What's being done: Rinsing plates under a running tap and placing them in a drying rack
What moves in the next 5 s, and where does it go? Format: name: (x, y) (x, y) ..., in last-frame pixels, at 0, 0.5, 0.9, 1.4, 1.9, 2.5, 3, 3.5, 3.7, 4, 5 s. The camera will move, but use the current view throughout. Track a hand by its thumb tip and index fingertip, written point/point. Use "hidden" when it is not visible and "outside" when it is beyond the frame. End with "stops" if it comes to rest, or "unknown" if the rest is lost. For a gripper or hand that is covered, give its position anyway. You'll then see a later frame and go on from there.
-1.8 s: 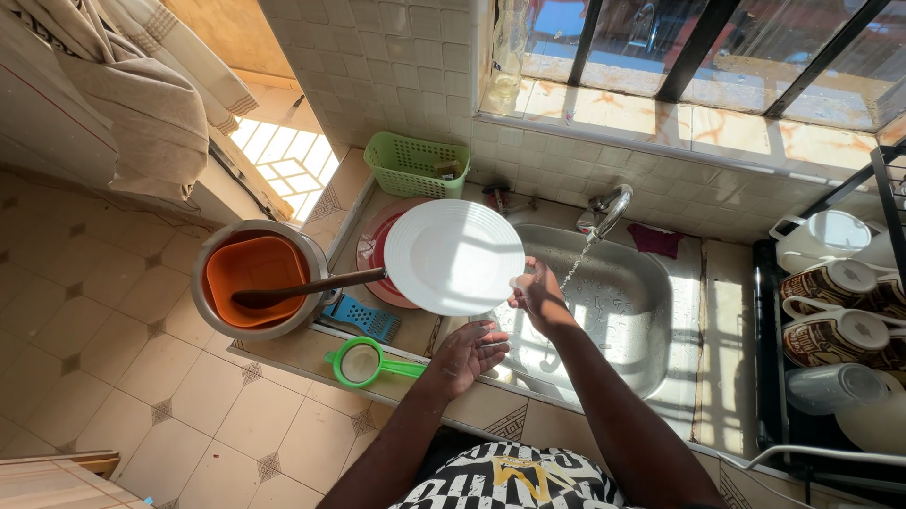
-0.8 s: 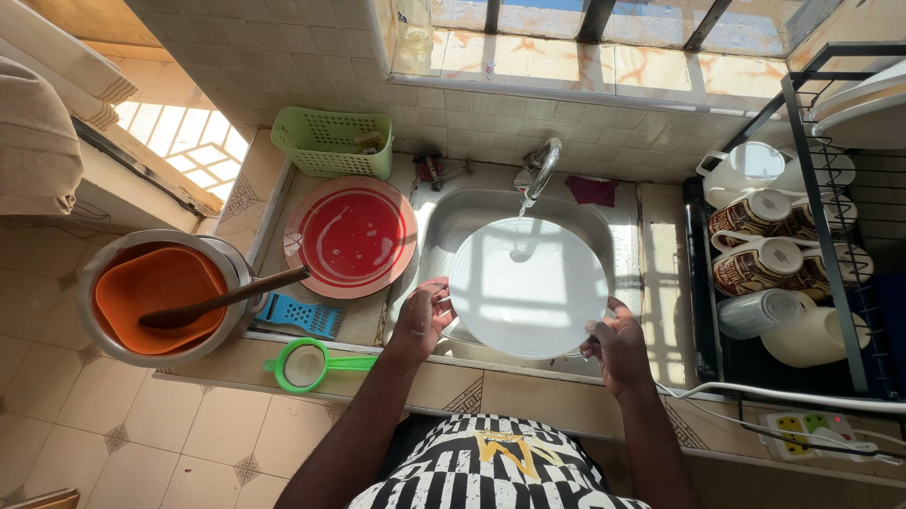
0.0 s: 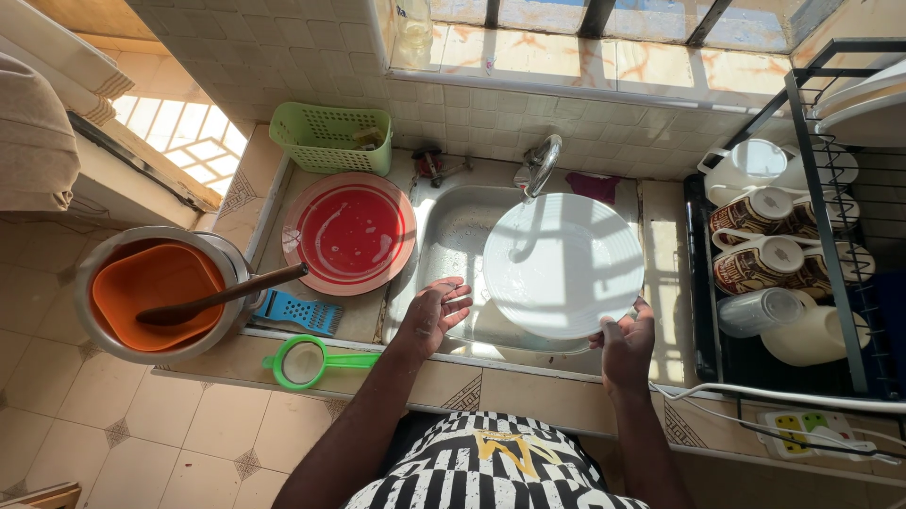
white ribbed plate: (563, 266) (587, 256) (552, 264) (518, 262) (582, 241) (532, 268) (522, 250) (552, 244) (554, 256) (544, 275) (526, 272)
left hand: (452, 284)/(460, 281) (452, 287)/(460, 284) (445, 285)/(453, 282) (429, 280)/(440, 282) (438, 284)/(446, 285) (436, 283)/(444, 284) (434, 279)/(446, 281) (440, 283)/(451, 279) (451, 282)/(459, 278) (465, 286)/(454, 277) (468, 300)/(446, 279)
right hand: (609, 320)/(633, 301) (619, 320)/(648, 306) (593, 320)/(613, 308) (569, 311)/(582, 289) (615, 303)/(645, 284) (582, 316)/(598, 304) (573, 299)/(589, 275) (599, 296)/(622, 272) (608, 299)/(628, 275) (604, 309)/(618, 293) (570, 294)/(576, 281)

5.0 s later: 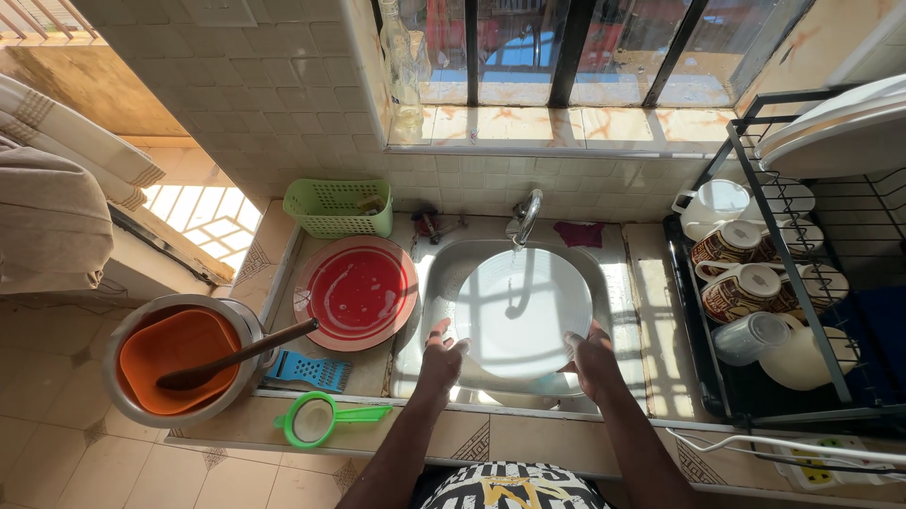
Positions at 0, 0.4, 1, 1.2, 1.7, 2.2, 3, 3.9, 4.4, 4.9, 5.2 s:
white ribbed plate: (522, 312) (526, 317) (530, 306) (535, 306) (542, 310) (527, 304) (528, 299) (509, 290) (508, 290) (510, 302) (517, 300)
left hand: (468, 343)/(447, 325) (548, 295)/(532, 292) (518, 301)/(523, 300) (509, 295)/(515, 296) (494, 300)/(503, 303) (481, 305)/(488, 305) (472, 294)/(484, 292) (459, 289)/(468, 288) (461, 287)/(463, 288) (461, 297)/(469, 297) (465, 300)/(474, 300)
right hand: (566, 330)/(571, 318) (561, 337)/(562, 304) (546, 340)/(532, 303) (540, 348)/(519, 304) (500, 296)/(507, 271) (487, 283)/(486, 254) (492, 269)/(493, 243) (467, 275)/(478, 242) (468, 272)/(477, 240) (486, 260)/(489, 233) (464, 268)/(471, 241)

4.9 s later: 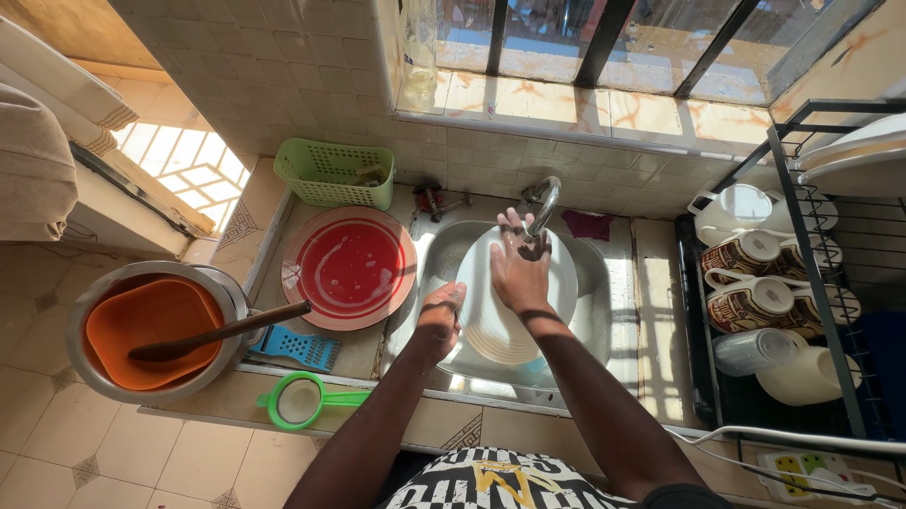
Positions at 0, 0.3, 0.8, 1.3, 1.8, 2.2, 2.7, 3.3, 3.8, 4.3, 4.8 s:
white ribbed plate: (515, 294) (523, 293) (502, 279) (518, 277) (526, 273) (511, 308) (534, 301) (511, 281) (531, 288) (544, 305) (569, 316)
left hand: (465, 284)/(472, 284) (468, 287)/(477, 287) (438, 286)/(443, 286) (454, 260)/(450, 264) (564, 310)/(552, 262) (550, 255)/(532, 253) (481, 254)/(486, 264) (436, 255)/(434, 256) (460, 265)/(464, 263) (471, 290)/(473, 295) (507, 347)/(514, 319)
right hand: (495, 247)/(500, 219) (471, 255)/(481, 225) (556, 233)/(559, 246) (583, 244)/(573, 246) (591, 245)/(580, 246) (578, 281)/(568, 279) (608, 288)/(591, 291) (575, 247)/(564, 249) (594, 255)/(604, 242) (594, 274)/(601, 256) (684, 277)/(610, 287)

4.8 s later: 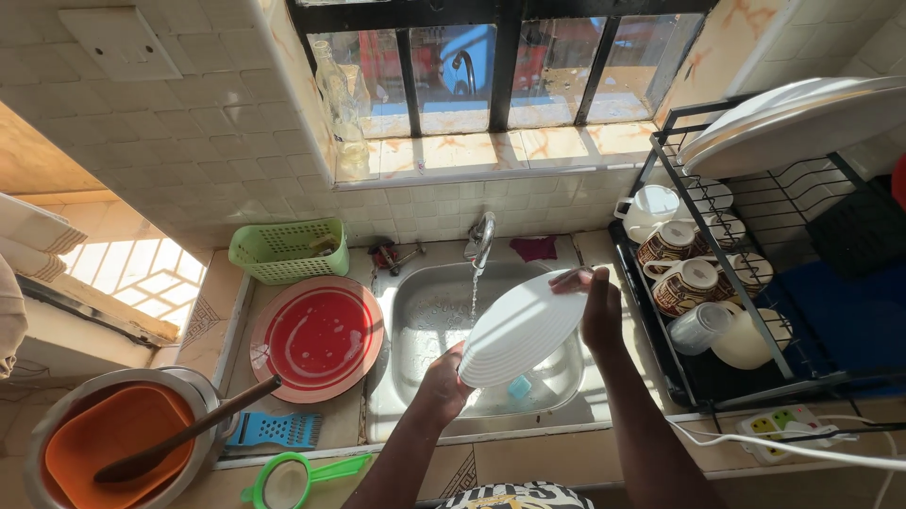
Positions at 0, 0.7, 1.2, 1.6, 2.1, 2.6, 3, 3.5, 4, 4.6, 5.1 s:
white ribbed plate: (524, 328) (549, 299) (634, 244) (902, 119) (871, 117) (858, 133) (847, 141) (719, 179) stops
left hand: (481, 373)/(482, 345) (456, 298)/(455, 270) (596, 224)/(611, 223) (852, 81)/(889, 56) (838, 93)/(875, 70) (819, 111)/(870, 94) (829, 122)/(862, 109) (682, 222)/(697, 218) (384, 378)/(388, 368) (355, 399)/(325, 396) (304, 386)/(272, 406)
right hand: (607, 268)/(554, 294) (735, 270)/(637, 287) (694, 286)/(640, 269) (584, 308)/(564, 316) (577, 320)/(561, 329) (583, 321)/(567, 329) (587, 323)/(574, 330) (548, 328)/(536, 330) (436, 347)/(435, 349) (368, 338)/(381, 331) (375, 333)/(386, 320)

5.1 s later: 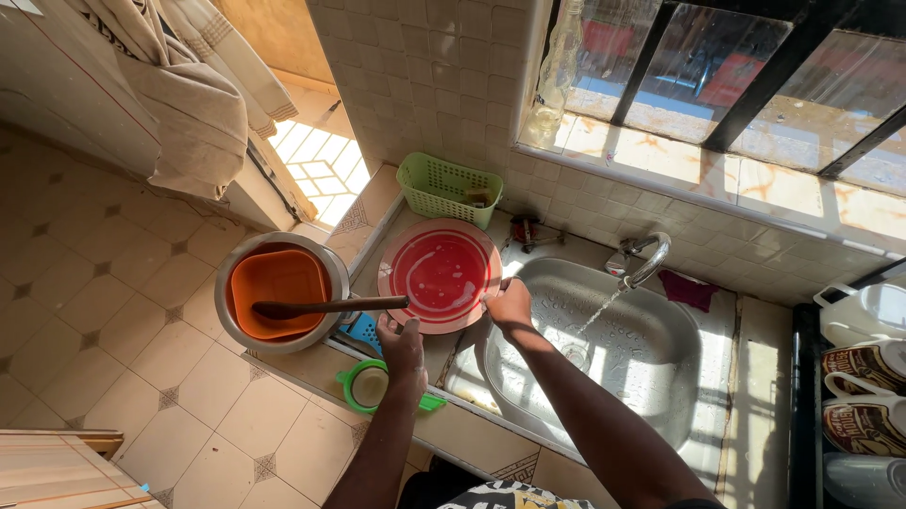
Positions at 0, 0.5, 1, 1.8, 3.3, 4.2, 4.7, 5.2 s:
red plate with pink rim and cream underside: (440, 276) (442, 282) (530, 321) (601, 365) (589, 324) (630, 329) (638, 326) (605, 329)
left hand: (416, 315)/(381, 317) (413, 323)/(388, 326) (481, 354)/(480, 342) (533, 377)/(532, 373) (516, 329)/(533, 339) (533, 354)/(533, 353) stops
right hand: (485, 297)/(499, 290) (492, 300)/(505, 293) (582, 350)/(592, 344) (641, 422)/(656, 395) (627, 388)/(626, 365) (651, 395)/(670, 378) (668, 394)/(675, 377) (649, 386)/(645, 370)

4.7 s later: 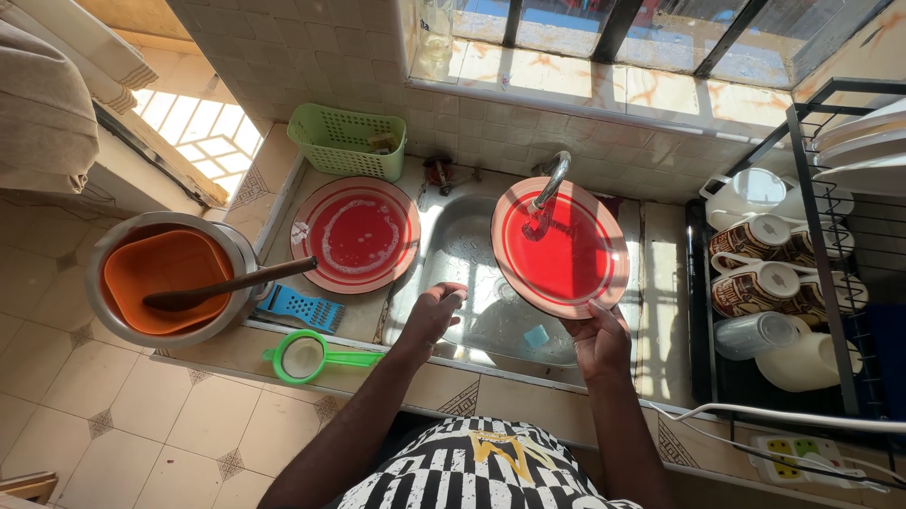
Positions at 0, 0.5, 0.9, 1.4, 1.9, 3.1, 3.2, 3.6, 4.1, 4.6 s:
red plate with pink rim and cream underside: (559, 247) (529, 255) (533, 269) (527, 262) (512, 251) (542, 277) (544, 276) (551, 263) (542, 270) (515, 270)
left hand: (465, 293)/(468, 292) (459, 294)/(463, 293) (458, 293)/(462, 292) (470, 281)/(470, 270) (464, 290)/(453, 268) (521, 254)/(526, 250) (515, 261)/(518, 258) (503, 252)/(507, 250) (476, 258)/(488, 253) (449, 262)/(455, 257)
right hand: (593, 304)/(598, 288) (575, 300)/(570, 286) (578, 306)/(577, 291) (569, 306)/(571, 288) (552, 279)/(557, 260) (544, 300)/(529, 274) (541, 300)/(525, 276) (511, 318)/(510, 279) (566, 271)/(568, 265) (571, 274)/(586, 258)

